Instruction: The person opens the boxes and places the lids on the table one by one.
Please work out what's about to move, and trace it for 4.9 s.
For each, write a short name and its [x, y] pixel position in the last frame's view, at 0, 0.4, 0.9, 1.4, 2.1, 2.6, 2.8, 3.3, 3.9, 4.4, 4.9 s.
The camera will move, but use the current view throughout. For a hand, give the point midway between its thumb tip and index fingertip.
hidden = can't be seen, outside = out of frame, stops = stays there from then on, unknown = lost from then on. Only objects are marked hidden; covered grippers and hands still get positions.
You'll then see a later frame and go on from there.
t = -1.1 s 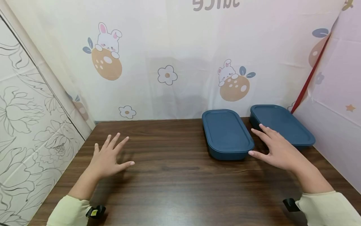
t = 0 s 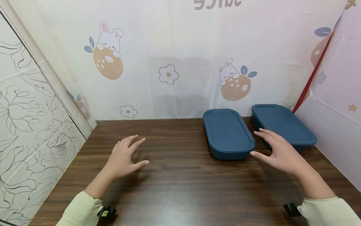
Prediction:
left hand: [151, 151] [159, 152] [168, 152] [179, 151] [188, 146] [194, 142] [197, 143] [203, 141] [213, 138] [215, 136] [216, 135]
right hand: [260, 145] [260, 145] [259, 145] [259, 144] [260, 141] [259, 139] [259, 138] [258, 136] [258, 133] stops

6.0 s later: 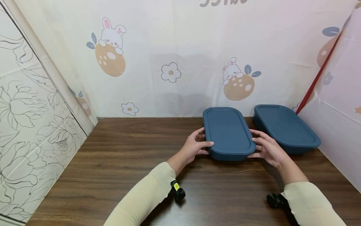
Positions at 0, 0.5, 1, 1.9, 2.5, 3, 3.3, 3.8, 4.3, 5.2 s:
blue plastic box: [228, 138] [225, 139] [220, 141] [209, 147] [202, 150] [197, 151] [195, 152] [194, 155] stops
blue plastic lid: [228, 131] [225, 132] [220, 133] [209, 139] [202, 142] [197, 143] [195, 145] [194, 147] [194, 149] [193, 151]
left hand: [215, 135] [211, 137] [205, 140] [193, 145] [185, 149] [181, 151] [178, 153] [177, 155] [177, 157] [176, 159]
right hand: [258, 134] [255, 135] [249, 138] [238, 144] [230, 147] [226, 149] [224, 150] [222, 153] stops

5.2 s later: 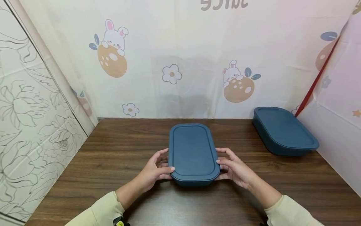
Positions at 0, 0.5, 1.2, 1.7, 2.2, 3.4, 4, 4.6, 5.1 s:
left hand: [176, 159] [176, 159] [174, 162] [173, 164] [175, 166] [199, 181] [201, 180] [201, 181] [200, 179]
right hand: [221, 156] [222, 156] [225, 158] [225, 161] [224, 163] [216, 171] [216, 179] stops

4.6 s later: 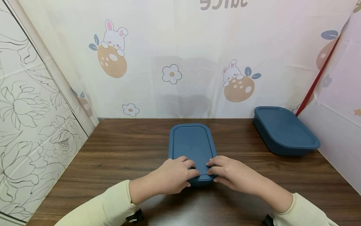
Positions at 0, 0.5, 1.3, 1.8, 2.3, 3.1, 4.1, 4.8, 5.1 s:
blue plastic lid: [192, 151] [192, 151] [190, 148] [190, 146] [190, 142] [187, 136] [182, 135] [178, 136] [178, 136]
left hand: [201, 181] [200, 179] [194, 170] [192, 166] [188, 158] [184, 151] [172, 149] [165, 152] [165, 153]
right hand: [218, 180] [218, 178] [217, 172] [219, 166] [224, 159] [228, 160] [226, 160] [222, 158] [220, 158]

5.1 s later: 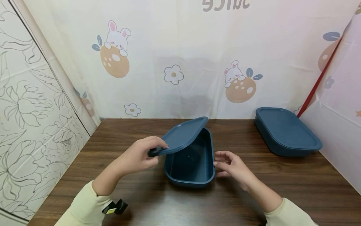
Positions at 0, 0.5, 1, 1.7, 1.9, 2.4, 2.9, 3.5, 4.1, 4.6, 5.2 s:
blue plastic lid: [180, 136] [178, 135] [177, 133] [172, 130] [169, 128] [163, 126] [157, 125] [151, 126] [145, 126] [140, 124] [135, 125]
left hand: [167, 153] [166, 153] [164, 153] [159, 150] [157, 148] [152, 145] [146, 141] [141, 138] [135, 134] [129, 133] [126, 138]
right hand: [221, 158] [218, 160] [217, 160] [218, 161] [217, 161] [217, 161] [218, 161] [217, 160] [217, 159] [216, 159] [212, 158]

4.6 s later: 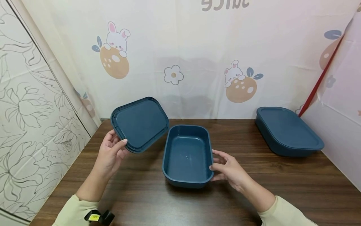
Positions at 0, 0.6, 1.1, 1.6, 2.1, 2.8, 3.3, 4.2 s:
blue plastic box: [188, 156] [184, 155] [180, 153] [176, 150] [173, 146] [166, 140] [162, 137] [157, 137]
blue plastic lid: [140, 124] [134, 126] [129, 127] [123, 127] [116, 128] [114, 130] [114, 131] [117, 137]
left hand: [129, 134] [125, 139] [119, 140] [112, 141] [109, 142] [108, 144] [108, 144] [108, 156]
right hand: [216, 159] [212, 158] [207, 156] [202, 153] [199, 148] [190, 140] [185, 138] [181, 138]

